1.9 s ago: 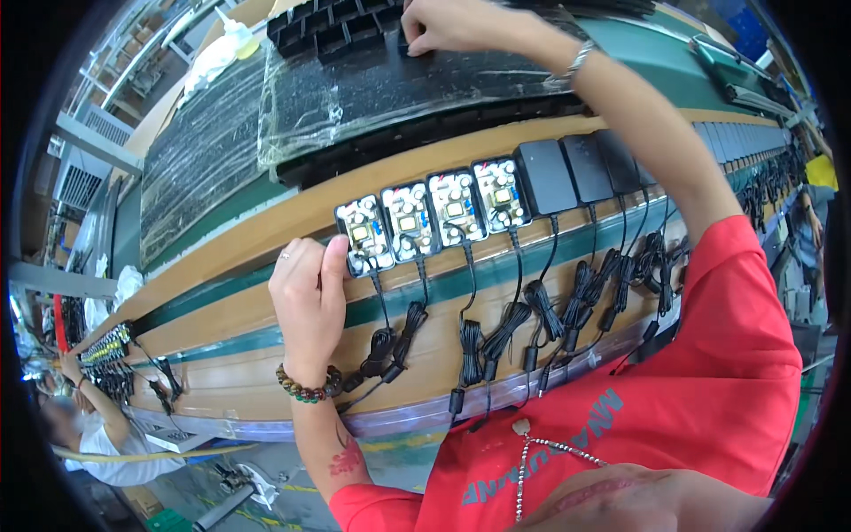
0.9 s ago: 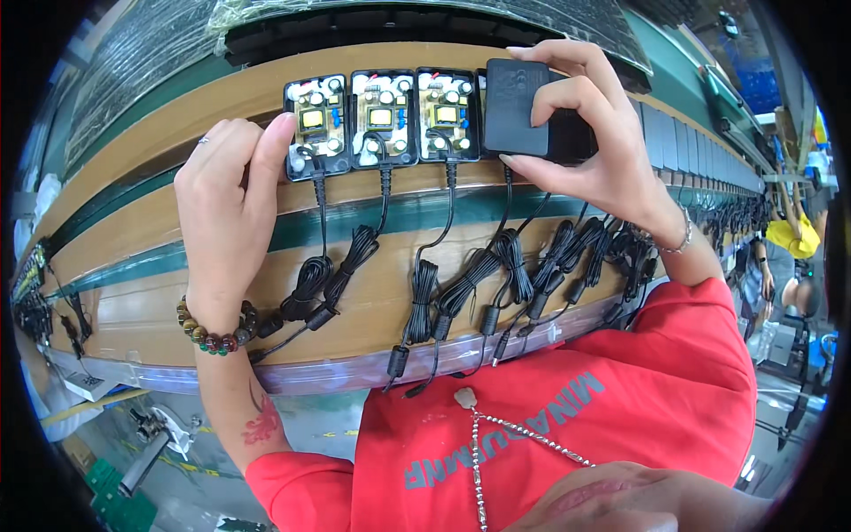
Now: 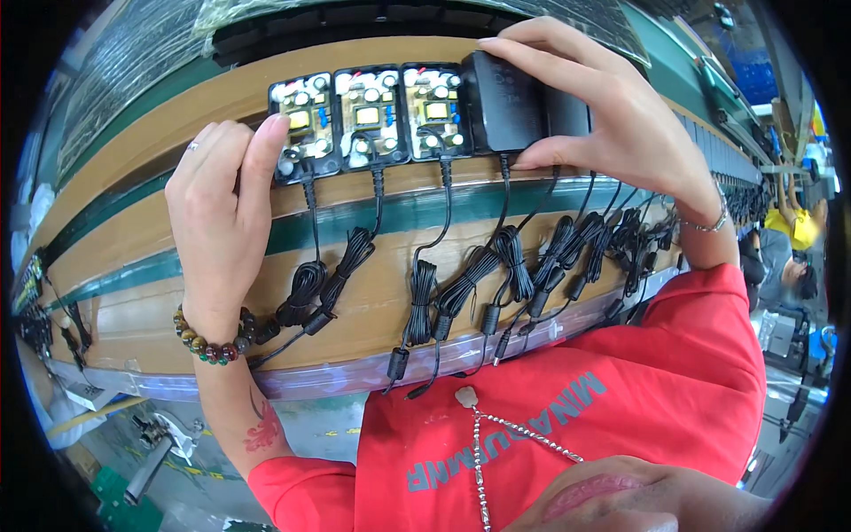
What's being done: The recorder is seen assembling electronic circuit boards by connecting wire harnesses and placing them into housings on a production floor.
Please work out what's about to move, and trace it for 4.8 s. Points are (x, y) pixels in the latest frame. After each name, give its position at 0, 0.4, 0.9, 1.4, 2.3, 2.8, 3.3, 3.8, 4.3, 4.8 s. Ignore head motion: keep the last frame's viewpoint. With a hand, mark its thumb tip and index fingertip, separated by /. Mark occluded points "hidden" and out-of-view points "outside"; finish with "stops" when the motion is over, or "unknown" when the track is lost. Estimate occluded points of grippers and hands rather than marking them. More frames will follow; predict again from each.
left hand: (276, 129)/(253, 162) (284, 130)/(257, 166) (293, 137)/(261, 172) (313, 136)/(275, 168) (297, 142)/(265, 168) (298, 140)/(270, 163) (291, 143)/(263, 166) (291, 134)/(264, 162) (295, 144)/(265, 176) (302, 140)/(271, 170)
right hand: (532, 156)/(484, 42) (533, 147)/(493, 51) (529, 126)/(520, 41) unknown

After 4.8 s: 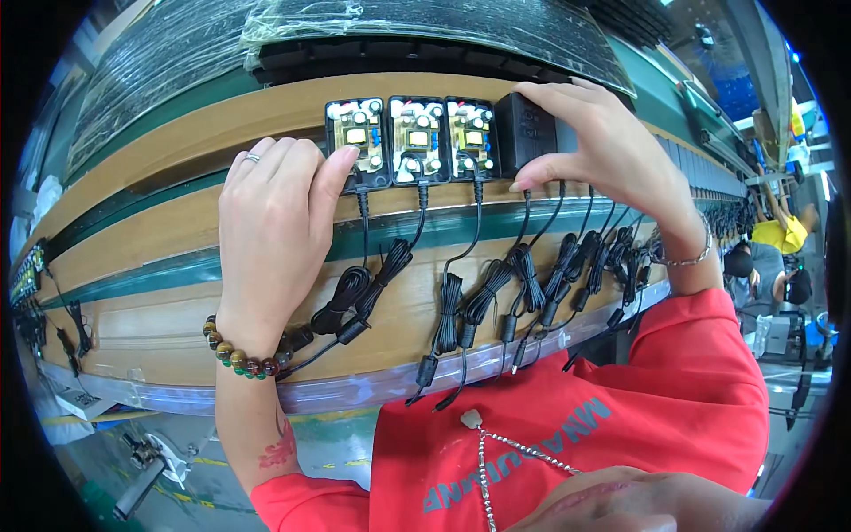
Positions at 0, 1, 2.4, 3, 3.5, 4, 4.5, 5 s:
black plastic adapter cover: hidden outside (472, 128) (485, 128) stops
black plastic adapter cover: hidden hidden hidden hidden outside outside (413, 106) (430, 129)
right hand: (520, 188)/(525, 87) outside (496, 176)/(459, 78) (493, 60)/outside outside outside (452, 164)/(438, 89) (455, 181)/(420, 88)

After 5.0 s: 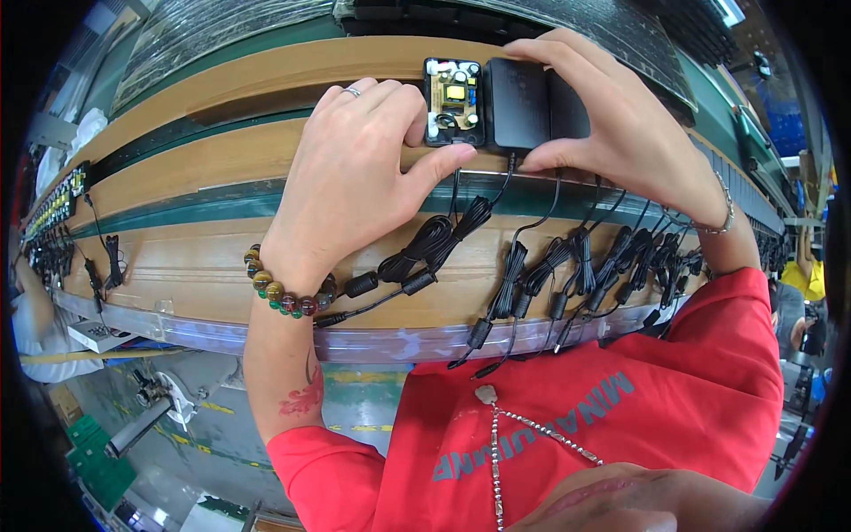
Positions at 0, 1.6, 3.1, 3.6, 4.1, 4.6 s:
black plastic adapter cover: hidden hidden hidden (462, 93) (453, 90) (480, 106)
left hand: (456, 156)/(405, 144) (408, 142)/(406, 132) (473, 121)/(455, 111) (378, 116)/(398, 111) (379, 111)/(398, 104) (266, 85)/(266, 68)

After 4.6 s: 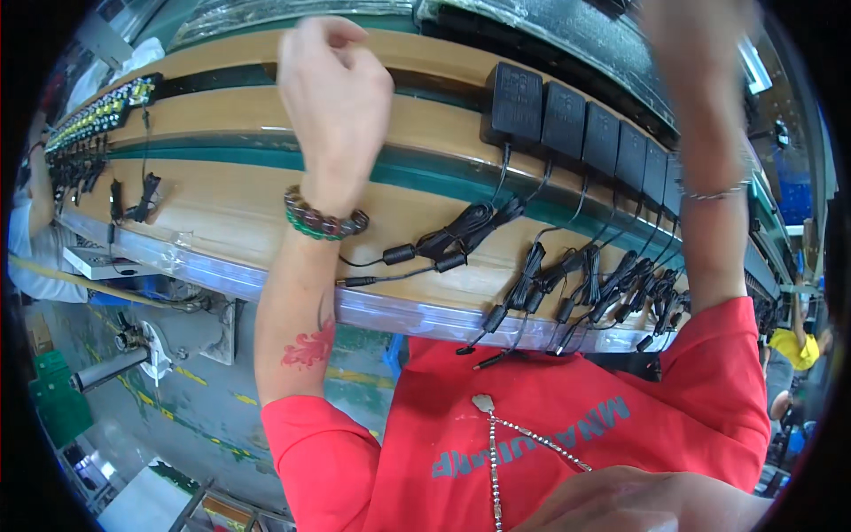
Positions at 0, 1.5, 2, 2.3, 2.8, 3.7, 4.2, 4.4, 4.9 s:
left hand: (347, 53)/(352, 39) (352, 71)/(356, 69) (571, 139)/(604, 128) (676, 212)/(698, 169) (671, 187)/(680, 134) (672, 199)/(674, 152) (676, 220)/(687, 159) (663, 157)/(667, 91) (672, 191)/(677, 127)
right hand: outside (472, 104)/(500, 80) outside outside outside outside outside outside outside

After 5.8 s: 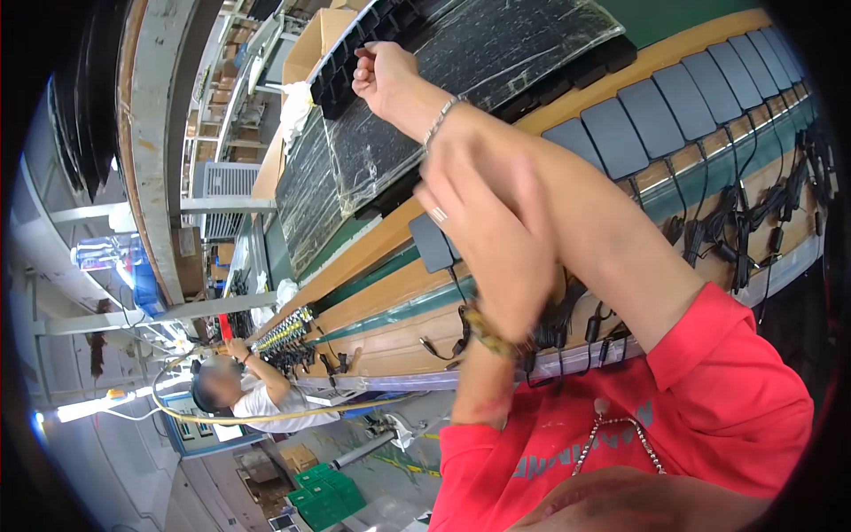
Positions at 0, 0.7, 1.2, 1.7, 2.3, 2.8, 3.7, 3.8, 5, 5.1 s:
adapter base with circuit board and cable: hidden hidden hidden hidden (350, 286) (418, 248) (425, 256) (423, 257) (417, 250) (419, 250)
left hand: (521, 163)/(463, 134) (557, 195)/(507, 163) (567, 167)/(491, 125) (311, 317)/(305, 318) (367, 300)/(363, 301) (440, 303)/(432, 298) (422, 288)/(446, 292) (427, 282)/(452, 291) (430, 275)/(448, 298) (435, 272)/(454, 297)
right hand: (366, 45)/(361, 54) (366, 51)/(362, 60) (370, 49)/(372, 55) (356, 36)/(363, 46) (425, 28)/(419, 19) (415, 36)/(404, 21) (421, 262)/(427, 224) (410, 261)/(412, 224) (383, 205)/(363, 171) (392, 107)/(397, 89)

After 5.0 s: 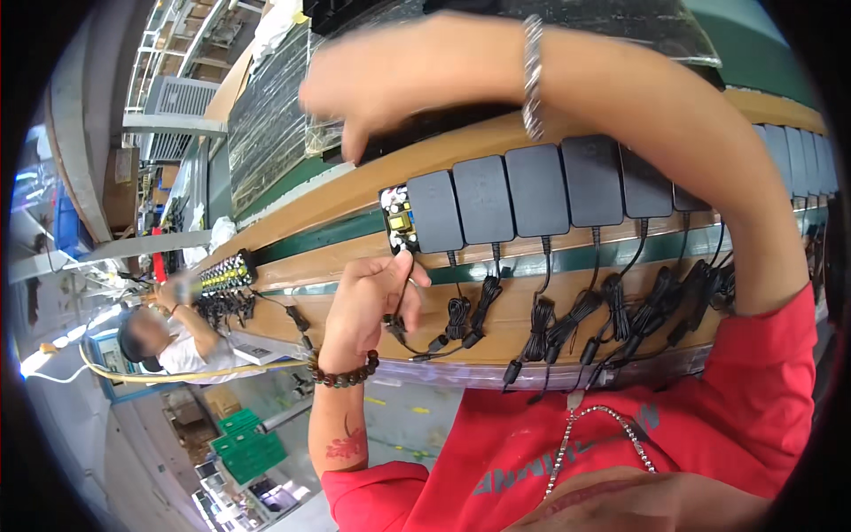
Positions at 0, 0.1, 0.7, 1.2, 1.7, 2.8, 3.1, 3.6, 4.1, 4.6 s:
adapter base with circuit board and cable: (399, 219) (402, 220) (401, 219) (401, 219) (406, 240) (410, 235) (404, 232) (394, 228) stops
black plastic adapter cover: hidden hidden (410, 32) (362, 119) (388, 222) stops
left hand: (404, 250)/(421, 282) (411, 249)/(429, 283) (315, 178)/(325, 191) (324, 184)/(329, 191) (329, 181)/(328, 184) (323, 181)/(320, 183) (182, 410)/(159, 364) outside outside outside
right hand: (364, 151)/(346, 103) (406, 33)/(417, 14) (408, 7)/outside (326, 154)/(342, 76) (424, 240)/(365, 187) (426, 234)/(393, 200) (435, 250)/(426, 224) outside outside outside

